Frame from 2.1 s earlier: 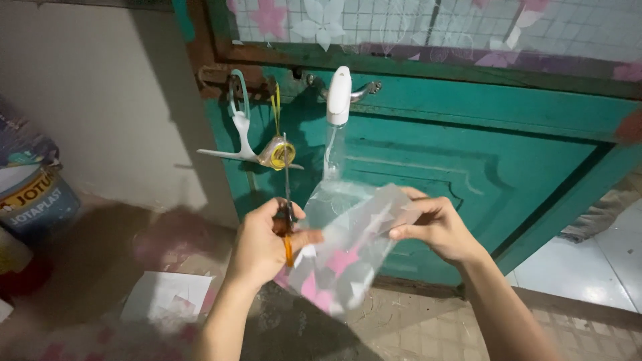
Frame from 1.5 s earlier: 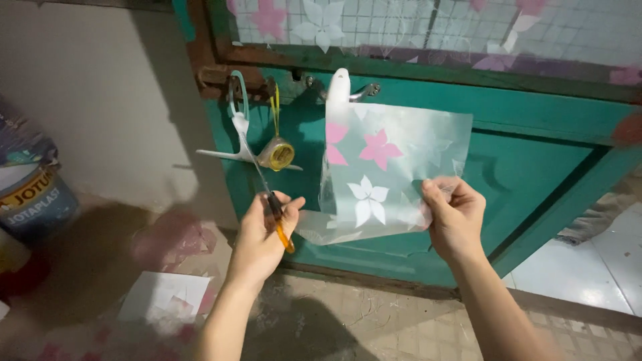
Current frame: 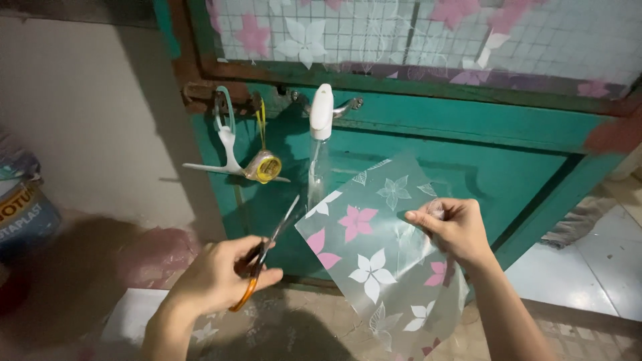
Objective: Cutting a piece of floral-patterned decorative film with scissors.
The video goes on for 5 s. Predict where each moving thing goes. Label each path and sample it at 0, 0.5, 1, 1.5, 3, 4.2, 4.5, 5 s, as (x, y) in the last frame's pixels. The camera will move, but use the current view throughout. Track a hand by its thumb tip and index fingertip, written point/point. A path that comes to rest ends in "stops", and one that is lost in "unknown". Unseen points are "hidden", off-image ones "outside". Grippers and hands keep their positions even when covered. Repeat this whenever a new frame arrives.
orange-handled scissors: (262, 256) (265, 264) (248, 261) (259, 262) (265, 255) (273, 253) stops
floral-patterned translucent film: (386, 256) (384, 257) (384, 256) (382, 258) (377, 259) (369, 265) (368, 264) (364, 268)
left hand: (278, 272)/(272, 259) (280, 290)/(277, 259) (266, 281)/(256, 275) (273, 288)/(273, 263) (274, 285)/(265, 254) (288, 286)/(277, 248) (286, 284)/(276, 248) (286, 280)/(277, 242)
right hand: (405, 213)/(423, 227) (405, 214)/(419, 228) (407, 216)/(432, 232) (403, 218)/(425, 234) (398, 223)/(412, 230) (386, 230)/(399, 234) (385, 230)/(398, 234) (380, 233)/(393, 237)

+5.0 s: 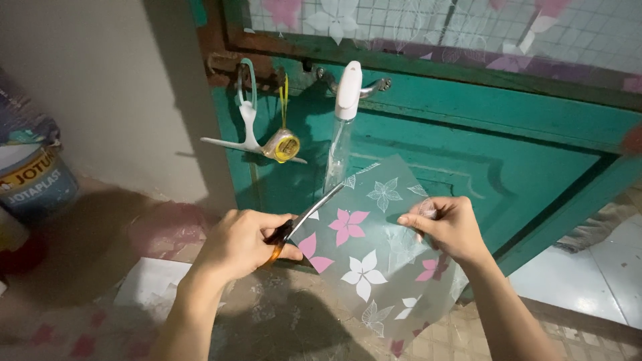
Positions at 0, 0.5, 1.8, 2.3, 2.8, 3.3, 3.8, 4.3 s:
orange-handled scissors: (291, 228) (294, 226) (300, 220) (298, 221) (296, 220) (296, 221) (296, 217) (296, 212)
floral-patterned translucent film: (378, 253) (374, 255) (363, 259) (359, 261) (354, 263) (353, 265) stops
left hand: (301, 258)/(293, 220) (307, 257)/(293, 219) (314, 255)/(304, 216) (312, 254)/(302, 214) (312, 251)/(299, 210) (311, 251)/(298, 209) (313, 251)/(299, 208) (306, 242)/(298, 205)
right hand: (397, 219)/(410, 224) (392, 223)/(406, 227) (377, 230)/(388, 231) (373, 235)/(383, 235) (367, 237)/(378, 237) (363, 241)/(374, 240) stops

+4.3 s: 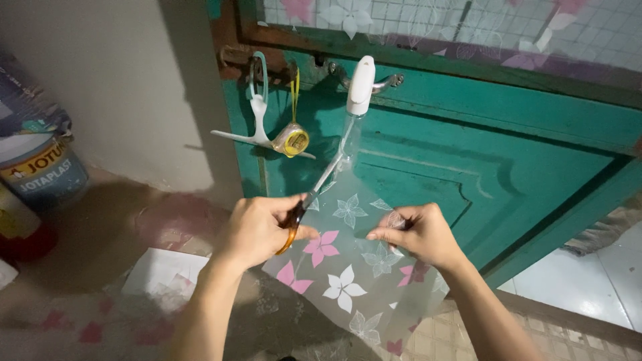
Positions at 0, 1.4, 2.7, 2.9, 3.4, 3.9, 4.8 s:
orange-handled scissors: (304, 206) (355, 225) (306, 197) (308, 201) (305, 234) stops
floral-patterned translucent film: (357, 262) (389, 259) (398, 236) (397, 229) (421, 232) (414, 233) (408, 235)
left hand: (313, 236)/(306, 199) (353, 238)/(361, 210) (332, 218)/(325, 205) (333, 222)/(328, 208) (310, 260)/(314, 226) (311, 262)/(315, 233) (307, 259)/(310, 226)
right hand: (368, 236)/(378, 235) (357, 236)/(362, 225) (424, 181)/(427, 193) (437, 173)/(437, 183) (468, 166)/(467, 179) (463, 168)/(460, 181) (459, 167)/(451, 187)

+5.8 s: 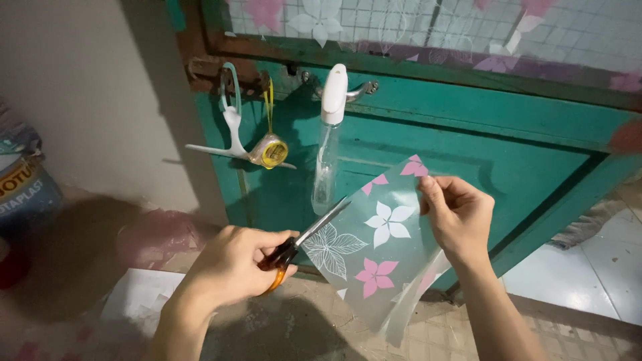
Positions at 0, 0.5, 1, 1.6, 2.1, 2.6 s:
floral-patterned translucent film: (379, 249) (374, 251) (370, 254) (362, 258) (356, 263) (349, 267)
left hand: (290, 271)/(296, 237) (294, 270)/(299, 236) (296, 270)/(300, 234) (301, 269)/(300, 233) stops
right hand: (425, 177)/(420, 197) (413, 181)/(411, 199) (407, 184)/(404, 201) (396, 188)/(393, 205) (388, 192)/(387, 209) (380, 196)/(378, 213)

